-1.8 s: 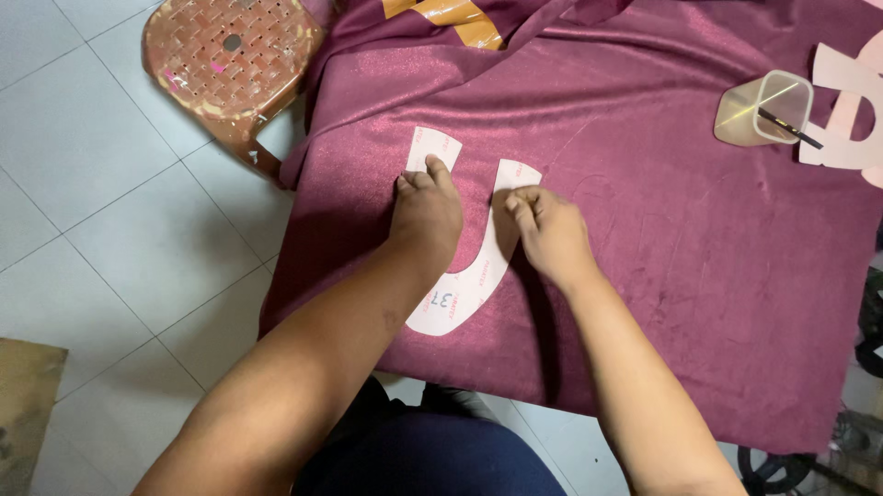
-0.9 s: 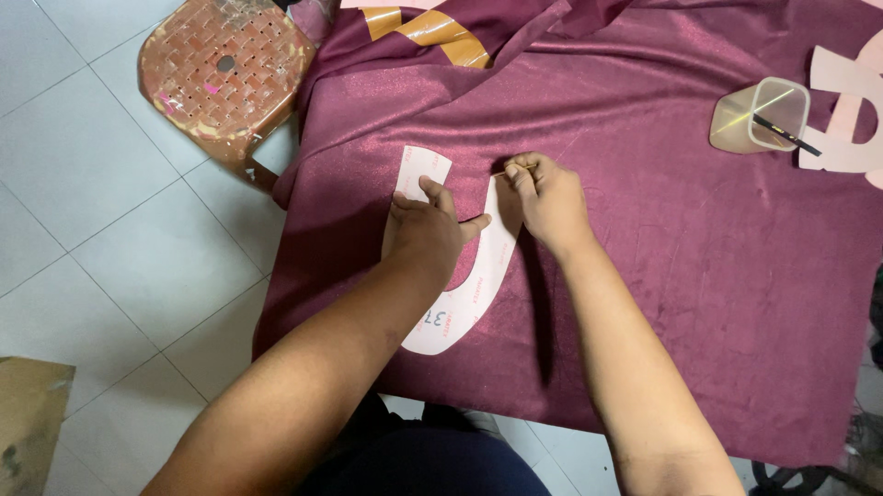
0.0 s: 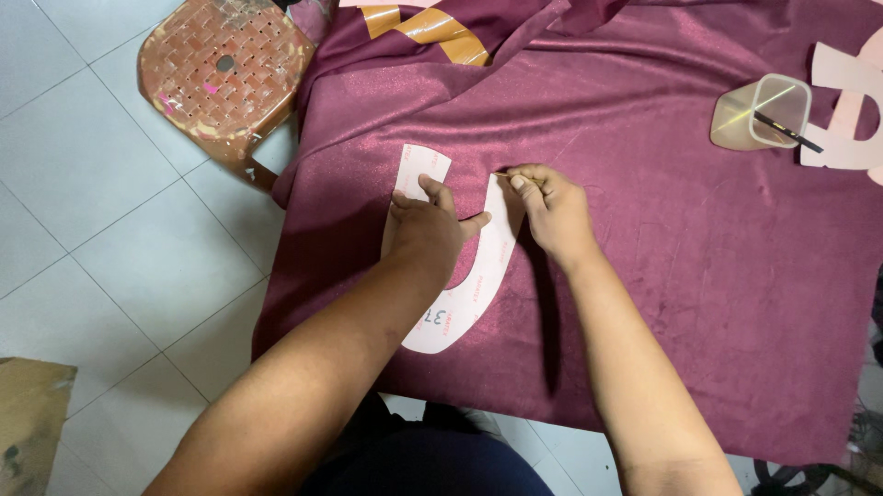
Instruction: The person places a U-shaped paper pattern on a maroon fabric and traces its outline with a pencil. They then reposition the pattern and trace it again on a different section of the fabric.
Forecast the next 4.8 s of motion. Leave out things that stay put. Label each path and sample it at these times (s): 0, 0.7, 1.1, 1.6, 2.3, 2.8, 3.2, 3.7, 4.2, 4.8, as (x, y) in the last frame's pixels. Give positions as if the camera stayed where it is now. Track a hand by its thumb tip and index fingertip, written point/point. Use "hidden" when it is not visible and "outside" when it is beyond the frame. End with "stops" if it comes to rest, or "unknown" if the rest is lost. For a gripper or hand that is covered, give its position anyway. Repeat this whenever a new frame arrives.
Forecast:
thin gold marking pen: (515, 176) (526, 175) (543, 183) (549, 186) (544, 184) (511, 265) (526, 230) (497, 294) (474, 318) (487, 314)
left hand: (420, 281)/(484, 211) (415, 279)/(484, 209) (415, 275)/(484, 207) (406, 266)/(485, 208) (393, 263)/(481, 211) (390, 209)/(461, 233) (385, 240)/(476, 200) (400, 240)/(476, 195) (400, 253)/(478, 196) (398, 249)/(476, 193)
right hand: (517, 178)/(513, 172) (530, 177)/(531, 173) (549, 184)/(549, 182) (554, 184)/(554, 184) (546, 177)/(548, 180) (515, 275)/(513, 269) (528, 235)/(526, 230) (499, 303)/(498, 296) (483, 325)/(481, 319) (483, 323)/(481, 316)

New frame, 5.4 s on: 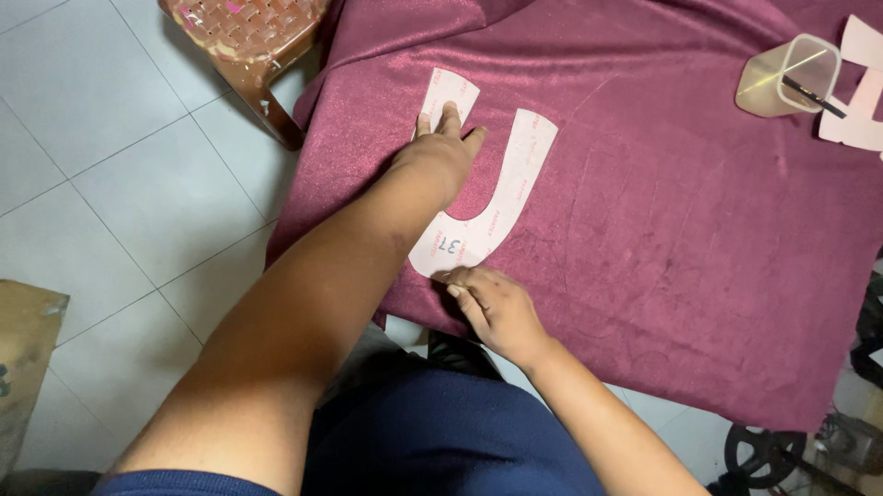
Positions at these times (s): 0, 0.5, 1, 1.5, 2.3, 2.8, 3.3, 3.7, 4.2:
thin gold marking pen: (448, 284) (458, 283) (445, 283) (438, 273) (459, 285) (465, 226) (438, 216) (437, 204) (435, 174)
left hand: (413, 178)/(482, 124) (428, 177)/(466, 118) (421, 166)/(458, 124) (424, 169)/(460, 134) (419, 179)/(460, 139) (469, 259)/(461, 220) (469, 291)/(467, 285) (467, 285)/(461, 281) (459, 269)/(453, 248)
right hand: (456, 292)/(451, 284) (467, 290)/(465, 283) (448, 291)/(448, 283) (441, 281)/(442, 275) (466, 292)/(467, 286) (474, 231)/(469, 220) (438, 224)/(439, 218) (439, 212)/(441, 206) (435, 180)/(442, 177)

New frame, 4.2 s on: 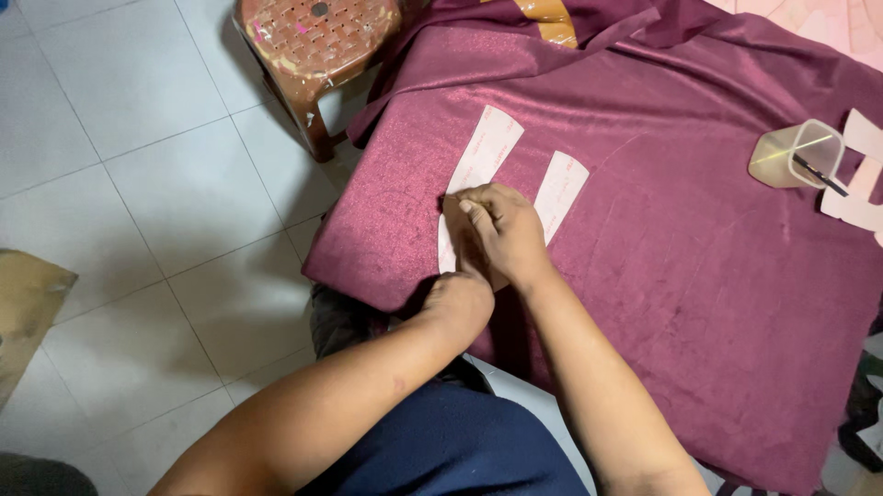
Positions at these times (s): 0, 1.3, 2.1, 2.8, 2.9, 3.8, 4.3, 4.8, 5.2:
thin gold marking pen: (468, 201) (624, 332) (579, 345) (580, 349) (575, 350) (587, 350) (590, 349) (587, 346) (595, 350)
left hand: (471, 294)/(467, 274) (412, 304)/(363, 246) (432, 305)/(372, 238) unknown
right hand: (467, 206)/(473, 204) (615, 336)/(604, 324) (574, 346)/(574, 335) (573, 346)/(571, 337) (570, 348)/(570, 340) (575, 344)/(572, 338) stops

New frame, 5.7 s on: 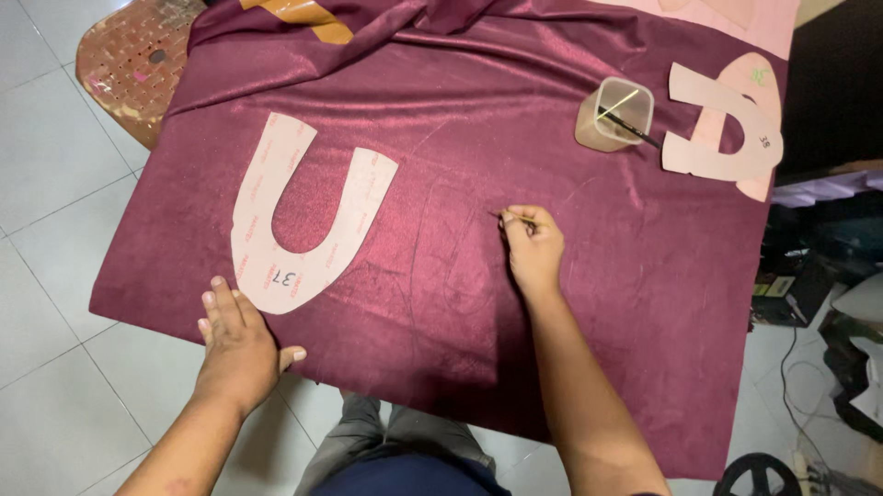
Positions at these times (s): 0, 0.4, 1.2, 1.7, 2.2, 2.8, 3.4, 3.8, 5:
thin gold marking pen: (513, 218) (501, 150) (490, 154) (494, 148) (497, 154) (497, 150) (495, 148) (545, 225) (600, 208)
left hand: (304, 352)/(230, 293) (298, 366)/(223, 306) (294, 369)/(219, 310) (294, 373)/(220, 311) (296, 372)/(222, 312) (295, 369)/(220, 309) (296, 366)/(220, 306) (278, 368)/(204, 312) (250, 369)/(173, 306)
right hand: (509, 215)/(509, 211) (490, 146)/(492, 145) (481, 155)/(481, 154) (484, 147)/(485, 146) (486, 151)/(488, 153) (487, 150)/(487, 151) (486, 149)/(484, 149) (534, 222)/(532, 215) (589, 202)/(591, 202)

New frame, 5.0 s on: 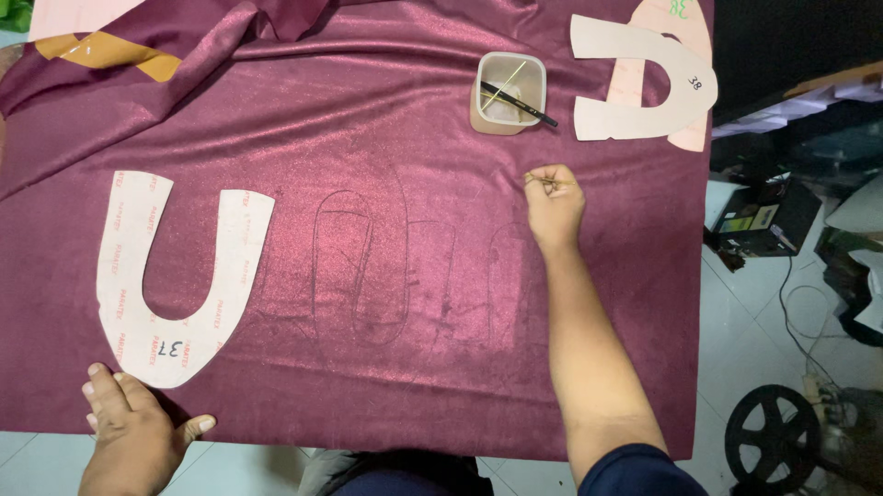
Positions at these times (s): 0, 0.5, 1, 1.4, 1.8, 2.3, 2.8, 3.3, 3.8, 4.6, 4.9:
thin gold marking pen: (544, 180) (549, 177) (545, 174) (550, 181) (578, 258) (597, 398) (574, 392) stops
left hand: (210, 418)/(112, 373) (213, 416)/(115, 373) (215, 414)/(117, 372) (217, 415)/(118, 372) (213, 401)/(113, 359) (206, 372)/(106, 327) (204, 366)/(104, 315) unknown
right hand: (531, 176)/(533, 176) (533, 172)/(537, 173) (534, 176)/(534, 176) (534, 176)/(534, 176) (564, 249)/(571, 247) (580, 383)/(585, 382) (558, 382)/(560, 380) stops

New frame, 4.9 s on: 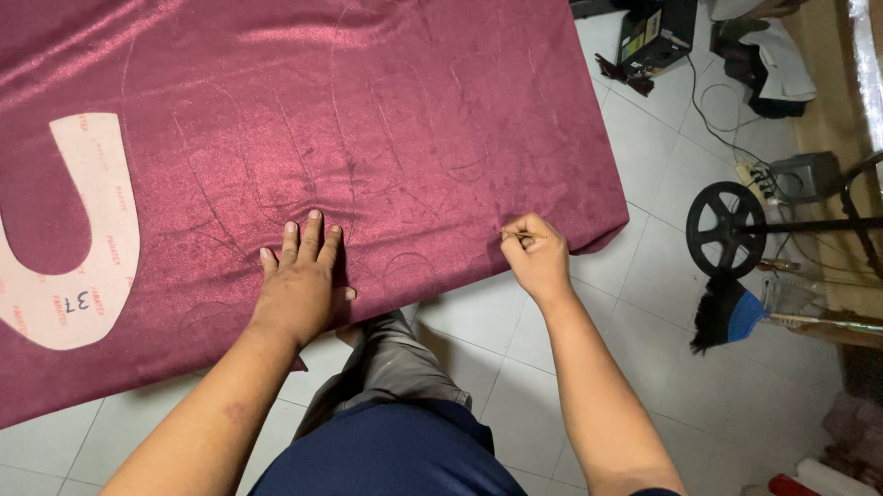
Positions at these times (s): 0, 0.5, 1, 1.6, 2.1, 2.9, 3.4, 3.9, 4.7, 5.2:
thin gold marking pen: (517, 234) (513, 232) (511, 230) (557, 121) (434, 159) (354, 199) (361, 196) (595, 74) outside outside
U-shaped paper pattern marked 37: (62, 292) (62, 292) (62, 292) (62, 292) (62, 292) (98, 281) (90, 284) (73, 286) stops
maroon fabric: (240, 106) (240, 106) (240, 106) (240, 106) (240, 106) (240, 106) (240, 106) (255, 127) (249, 133) (257, 135)
left hand: (351, 295)/(334, 225) (351, 295)/(333, 225) (347, 299)/(330, 228) (316, 323)/(305, 255) (320, 291)/(313, 266) (138, 294)/(91, 285) (147, 320)/(89, 302) (215, 344)/(240, 357) (248, 362)/(269, 382) (255, 361)/(275, 382)
right hand: (504, 232)/(504, 231) (503, 234)/(504, 231) (500, 231)/(500, 230) (543, 126)/(527, 117) (433, 175)/(421, 138) (355, 221)/(344, 183) (359, 211)/(352, 175) (573, 86)/(603, 65) outside outside

